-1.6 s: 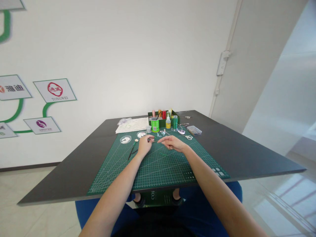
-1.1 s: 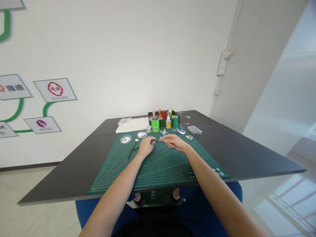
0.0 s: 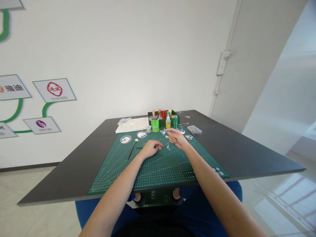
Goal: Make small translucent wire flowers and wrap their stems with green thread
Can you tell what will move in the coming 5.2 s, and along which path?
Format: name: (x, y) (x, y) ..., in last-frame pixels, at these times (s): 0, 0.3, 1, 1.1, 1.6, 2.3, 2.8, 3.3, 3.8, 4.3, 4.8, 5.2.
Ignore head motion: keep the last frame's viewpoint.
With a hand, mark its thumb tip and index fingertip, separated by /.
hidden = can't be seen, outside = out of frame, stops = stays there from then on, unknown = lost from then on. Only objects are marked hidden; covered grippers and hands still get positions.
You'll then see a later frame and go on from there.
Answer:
translucent blue wire flower with green-thread-wrapped stem: (167, 147) (168, 147) (170, 146) (170, 145) (167, 139) (164, 135) (163, 133) (165, 136) (164, 134) (156, 130) (153, 130) (151, 130)
left hand: (161, 148)/(164, 148) (163, 149)/(165, 148) (165, 149)/(165, 147) (165, 148)/(165, 147) (163, 143)/(162, 142) (160, 140)/(158, 136) (159, 139)/(160, 134) (161, 142)/(162, 138) (160, 141)/(161, 137) (154, 136)/(154, 132) (151, 136)/(151, 133) (150, 135)/(150, 133)
right hand: (168, 133)/(165, 131) (168, 132)/(165, 131) (166, 134)/(163, 133) (166, 135)/(163, 134) (165, 137)/(163, 136) (164, 138)/(162, 138) (164, 140)/(162, 140) (164, 139)/(162, 140) (165, 140)/(162, 141) stops

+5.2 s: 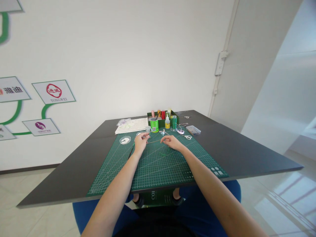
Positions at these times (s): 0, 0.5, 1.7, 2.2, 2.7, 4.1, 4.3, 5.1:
translucent blue wire flower with green-thread-wrapped stem: (151, 130) (149, 130) (147, 129) (148, 130) (155, 131) (156, 136) (157, 137) (166, 148)
left hand: (149, 136)/(150, 134) (148, 134)/(148, 132) (145, 133)/(145, 130) (146, 133)/(146, 130) (153, 136)/(153, 134) (152, 139)/(153, 138) (154, 141)/(154, 140) (162, 151)/(161, 150)
right hand: (164, 143)/(161, 144) (167, 142)/(163, 142) (177, 137)/(175, 133) (182, 136)/(185, 129) (166, 138)/(165, 132) (159, 142)/(155, 142) (160, 142)/(156, 142) (165, 135)/(161, 135)

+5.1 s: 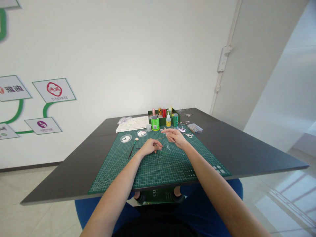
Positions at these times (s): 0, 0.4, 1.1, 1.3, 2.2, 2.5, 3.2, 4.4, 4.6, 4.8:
translucent blue wire flower with green-thread-wrapped stem: (167, 146) (169, 148) (169, 146) (169, 144) (162, 132) (160, 131) (153, 129) (150, 127) stops
left hand: (163, 149)/(162, 148) (164, 150)/(164, 149) (165, 149)/(163, 147) (164, 147)/(162, 144) (159, 138)/(159, 135) (156, 136)/(156, 133) (151, 133)/(151, 130) (148, 131)/(148, 129) stops
right hand: (165, 133)/(162, 133) (165, 133)/(161, 133) (164, 135)/(161, 135) (164, 136)/(162, 136) (163, 140)/(160, 140) (163, 140)/(161, 141) (163, 141)/(161, 142) (172, 135)/(169, 134) (174, 134)/(172, 134) (176, 134)/(173, 133)

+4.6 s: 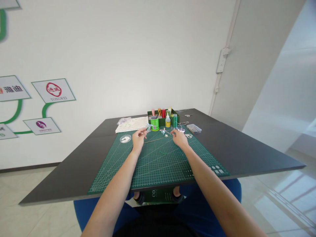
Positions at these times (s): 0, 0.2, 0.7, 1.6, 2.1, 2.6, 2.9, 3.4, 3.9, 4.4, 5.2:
translucent blue wire flower with green-thread-wrapped stem: (149, 128) (148, 128) (148, 128) (150, 129) (158, 131) (157, 131) (155, 130) (154, 131) (157, 134) (160, 139) (166, 145)
left hand: (147, 132)/(147, 129) (146, 132)/(147, 129) (145, 131)/(145, 128) (149, 133)/(149, 130) (155, 135)/(155, 133) (154, 136)/(155, 134) (152, 136)/(153, 134) (151, 137)/(152, 135) (152, 139)/(153, 137) (156, 143)/(156, 141) (161, 148)/(161, 147)
right hand: (174, 135)/(171, 134) (175, 135)/(173, 134) (179, 134)/(177, 133) (177, 134)/(178, 125) (160, 139)/(160, 128) (159, 140)/(155, 135) (160, 140)/(155, 139) (160, 143)/(154, 142) (161, 140)/(156, 139) (162, 137)/(158, 137) (164, 135)/(160, 135)

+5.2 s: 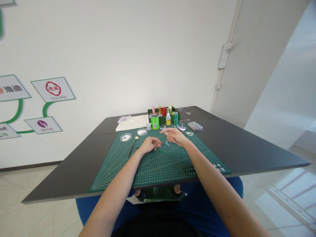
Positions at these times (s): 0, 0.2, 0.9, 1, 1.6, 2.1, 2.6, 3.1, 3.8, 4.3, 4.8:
translucent blue wire flower with green-thread-wrapped stem: (166, 144) (167, 144) (169, 145) (169, 145) (168, 141) (167, 139) (165, 136) (163, 134) (161, 131) (159, 130) (155, 128)
left hand: (162, 146)/(161, 145) (163, 147)/(162, 146) (165, 148)/(164, 146) (165, 148)/(164, 146) (164, 144)/(162, 143) (163, 142)/(160, 140) (161, 140)/(162, 136) (159, 138)/(160, 135) (158, 136)/(159, 134) (156, 135)/(156, 132) (153, 133)/(153, 131)

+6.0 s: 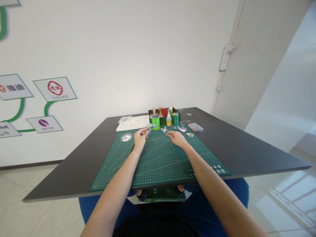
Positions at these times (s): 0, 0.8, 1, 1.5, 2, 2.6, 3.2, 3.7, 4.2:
translucent blue wire flower with green-thread-wrapped stem: (151, 127) (150, 127) (149, 127) (155, 128) (160, 131) (159, 131) (158, 131) (156, 131) (158, 136)
left hand: (149, 131)/(149, 129) (149, 131)/(149, 129) (148, 131)/(149, 128) (152, 133)/(152, 130) (156, 136)/(157, 134) (155, 135)/(156, 133) (154, 136)/(155, 133) (153, 137)/(153, 135) (154, 140)/(154, 139)
right hand: (169, 136)/(166, 136) (178, 133)/(175, 132) (181, 133)/(183, 127) (174, 133)/(173, 127) (162, 139)/(158, 134) (161, 139)/(157, 137) (161, 140)/(157, 139) (160, 142)/(156, 141) (160, 143)/(156, 143)

